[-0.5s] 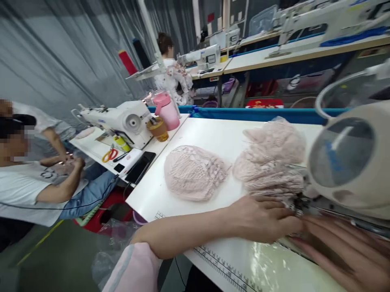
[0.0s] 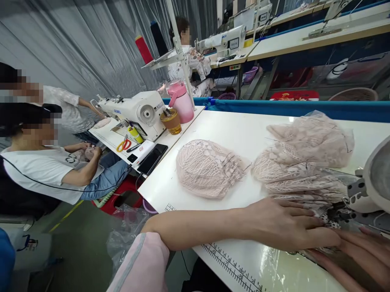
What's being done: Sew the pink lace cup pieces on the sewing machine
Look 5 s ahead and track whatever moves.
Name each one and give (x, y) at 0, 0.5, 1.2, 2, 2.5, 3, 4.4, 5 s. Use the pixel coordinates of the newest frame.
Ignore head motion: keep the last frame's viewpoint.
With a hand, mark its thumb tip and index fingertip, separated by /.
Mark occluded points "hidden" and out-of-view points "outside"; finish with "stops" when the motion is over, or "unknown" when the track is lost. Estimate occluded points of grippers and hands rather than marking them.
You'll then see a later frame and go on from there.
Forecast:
pink lace cup piece: (314, 207) (314, 202) (334, 231) (338, 235) (349, 238) (363, 251) (347, 244) (344, 243)
left hand: (313, 238)/(317, 235) (341, 238)/(331, 230) (337, 235)/(363, 233) (336, 235)/(362, 232) (339, 236)/(370, 230) (348, 238)/(370, 229) (345, 234)/(354, 226) (338, 231)/(351, 221)

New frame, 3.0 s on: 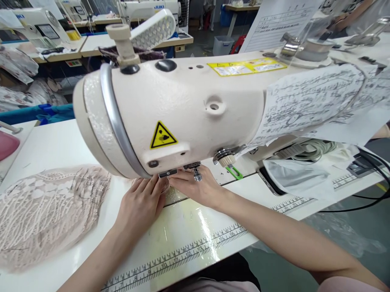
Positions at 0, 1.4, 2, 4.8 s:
pink lace cup piece: (52, 214) (52, 214) (52, 214) (166, 227)
left hand: (163, 189)/(167, 176) (161, 189)/(164, 179) (160, 189)/(163, 176) (165, 204)/(163, 196)
right hand: (181, 175)/(177, 183) (169, 187)/(165, 177) (168, 185)/(164, 173) (170, 178)/(169, 173)

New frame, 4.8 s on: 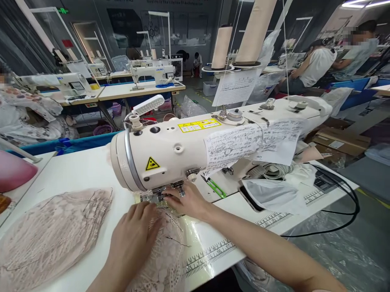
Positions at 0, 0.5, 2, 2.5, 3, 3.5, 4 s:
pink lace cup piece: (160, 247) (161, 239) (158, 232) (155, 230) (155, 228) (153, 223) (148, 212)
left hand: (159, 218)/(157, 213) (159, 209)/(154, 211) (163, 215)/(165, 197) (158, 210)/(163, 195) (158, 210)/(163, 194) (157, 210)/(163, 195) (132, 266)/(143, 254)
right hand: (164, 197)/(163, 193) (164, 212)/(156, 201) (170, 199)/(166, 200) (168, 199)/(166, 200) (168, 199)/(167, 201) (170, 198)/(166, 200) (175, 205)/(168, 212)

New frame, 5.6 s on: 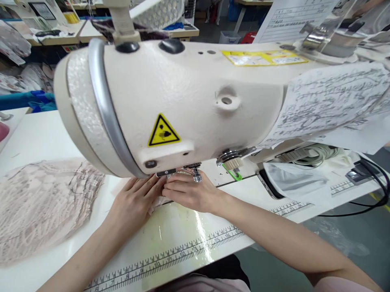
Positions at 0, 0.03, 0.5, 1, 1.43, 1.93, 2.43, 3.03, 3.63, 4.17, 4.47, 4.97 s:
pink lace cup piece: (152, 195) (152, 195) (154, 196) (157, 195) (161, 194) (162, 192) (156, 191) (159, 191) (164, 192) stops
left hand: (155, 195)/(164, 177) (155, 195)/(164, 177) (154, 193)/(166, 175) (156, 193)/(167, 175) (158, 192)/(166, 175) (157, 192)/(168, 180) (155, 191)/(162, 179) (156, 192)/(160, 176) (158, 192)/(162, 174) (158, 192)/(163, 174) (159, 191)/(164, 173) (156, 191)/(161, 186)
right hand: (171, 185)/(166, 191) (171, 185)/(167, 192) (172, 183)/(167, 189) (176, 178)/(172, 185) (177, 176)/(173, 182) (174, 178)/(170, 182) (172, 180)/(166, 183) (169, 182)/(165, 185) (172, 178)/(170, 180) (176, 175)/(168, 175) (179, 171)/(166, 174) (180, 174)/(169, 174)

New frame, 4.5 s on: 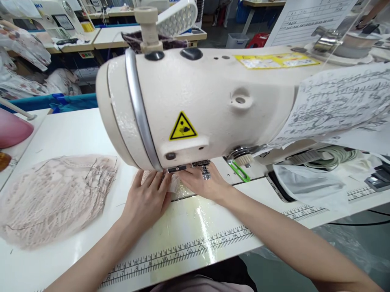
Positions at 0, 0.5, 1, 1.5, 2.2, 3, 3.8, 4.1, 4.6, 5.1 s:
pink lace cup piece: (174, 187) (172, 187) (171, 187) (161, 182) (160, 184) (166, 189) (166, 191) (166, 191) (169, 191) (170, 190)
left hand: (168, 187)/(173, 171) (165, 187)/(170, 183) (164, 186)/(170, 181) (162, 191)/(166, 185) (162, 193)/(167, 187) (169, 203)/(172, 175) (161, 201)/(173, 178) (163, 201)/(174, 176) (168, 198)/(175, 174) (168, 196)/(175, 174)
right hand: (188, 169)/(174, 171) (188, 172)/(177, 172) (184, 174)/(178, 177) (173, 193)/(169, 191) (169, 201)/(171, 202) (176, 196)/(167, 202) (170, 200)/(167, 205) (173, 196)/(170, 202) (181, 186)/(176, 196) (185, 178)/(185, 186)

